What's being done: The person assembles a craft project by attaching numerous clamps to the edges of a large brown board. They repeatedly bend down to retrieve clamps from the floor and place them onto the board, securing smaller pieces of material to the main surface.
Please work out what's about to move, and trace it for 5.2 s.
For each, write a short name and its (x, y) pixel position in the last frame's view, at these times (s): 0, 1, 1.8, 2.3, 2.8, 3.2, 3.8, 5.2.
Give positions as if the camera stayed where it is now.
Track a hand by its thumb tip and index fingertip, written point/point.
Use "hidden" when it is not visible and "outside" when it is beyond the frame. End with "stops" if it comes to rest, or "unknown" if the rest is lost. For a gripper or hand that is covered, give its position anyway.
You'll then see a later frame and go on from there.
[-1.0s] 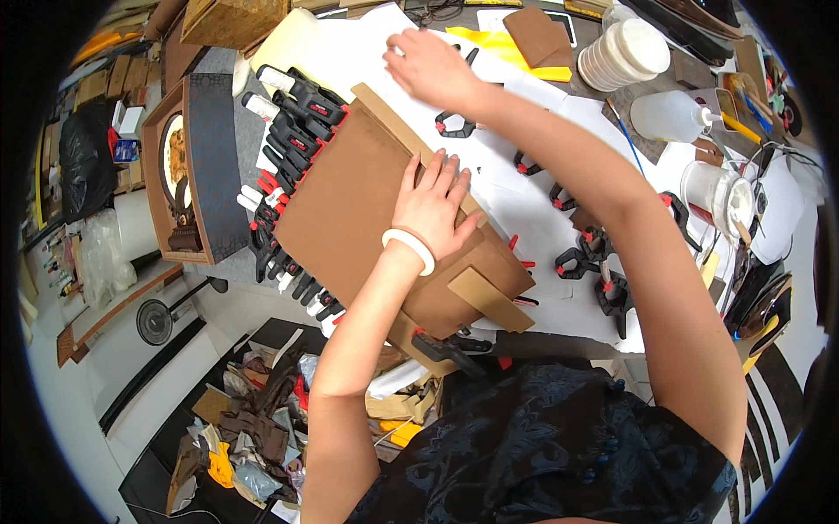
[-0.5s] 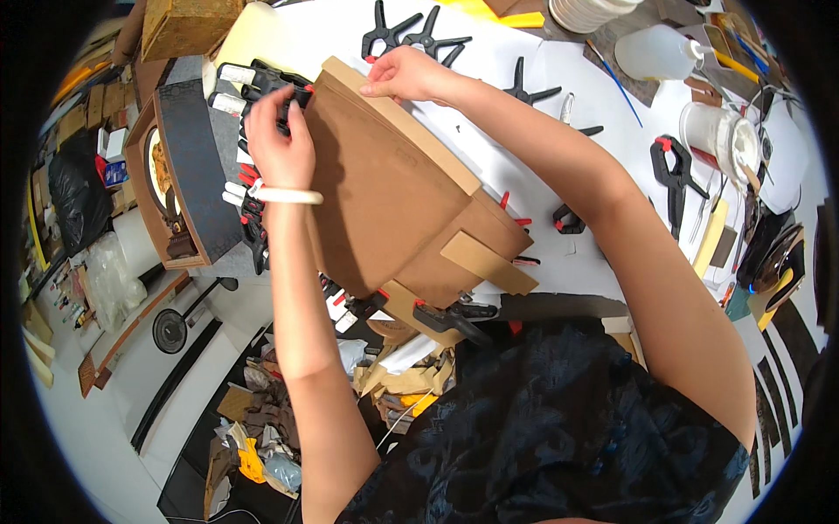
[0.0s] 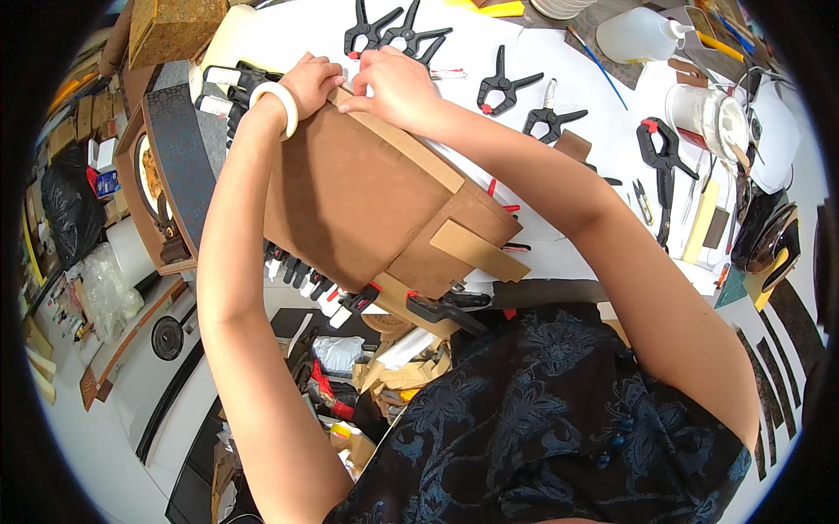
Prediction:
black spring clamp with white handle: (431, 56) (431, 56) (431, 56) (403, 73) (406, 107) (399, 120) (412, 112) (412, 112)
black spring clamp with red tips: (408, 34) (408, 34) (408, 34) (408, 34) (408, 34) (408, 34) (469, 27) (458, 141)
left hand: (336, 77)/(337, 76) (362, 99)/(346, 94) (372, 118)/(353, 100) (374, 123)/(354, 101) (371, 124)/(350, 102) (372, 126)/(354, 103) (370, 124)/(350, 104) (367, 121)/(350, 102)
right hand: (348, 112)/(367, 96) (410, 137)/(413, 135) (411, 142)/(409, 147) (444, 71)/(429, 50) (430, 111)/(434, 96) (421, 120)/(414, 97) (477, 57)/(482, 33) (518, 80)/(490, 64)

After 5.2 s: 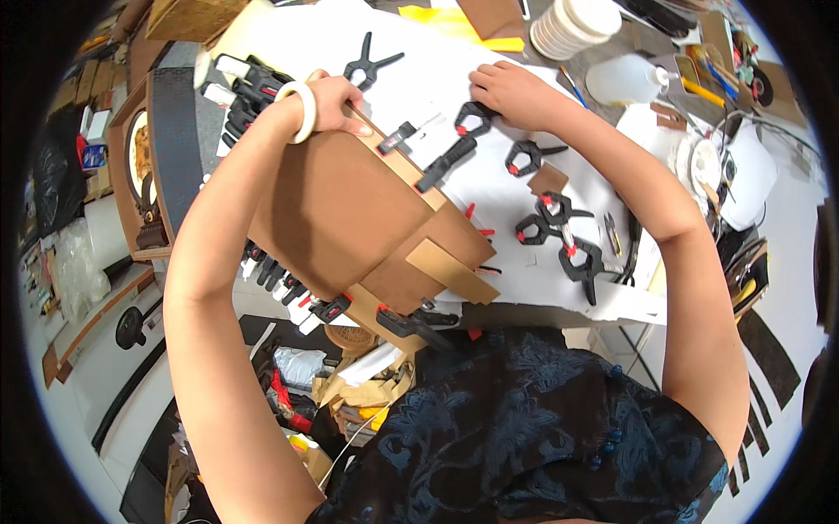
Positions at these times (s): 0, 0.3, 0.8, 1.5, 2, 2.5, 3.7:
long tan cardboard strip: (397, 161) (386, 149) (384, 138) (388, 138) (390, 140) (388, 140) (388, 152)
black spring clamp with red tips: (477, 114) (430, 69) (355, 77) (345, 72) (345, 72) (345, 72) hidden
black spring clamp with red tips: (366, 65) (366, 65) (366, 65) (366, 65) (398, 70) (369, 112) (370, 114)
left hand: (359, 137)/(346, 117) (327, 107)/(327, 91) (314, 94)/(321, 83) (312, 89)/(322, 83) (309, 91)/(318, 82) (310, 92)/(319, 82) (396, 268)/(382, 265)
right hand: (504, 113)/(480, 96) (450, 76)/(441, 53) (375, 73)/(374, 60) (387, 68)/(351, 41) (435, 69)/(426, 54) (399, 108)/(397, 97) (436, 266)/(444, 256)

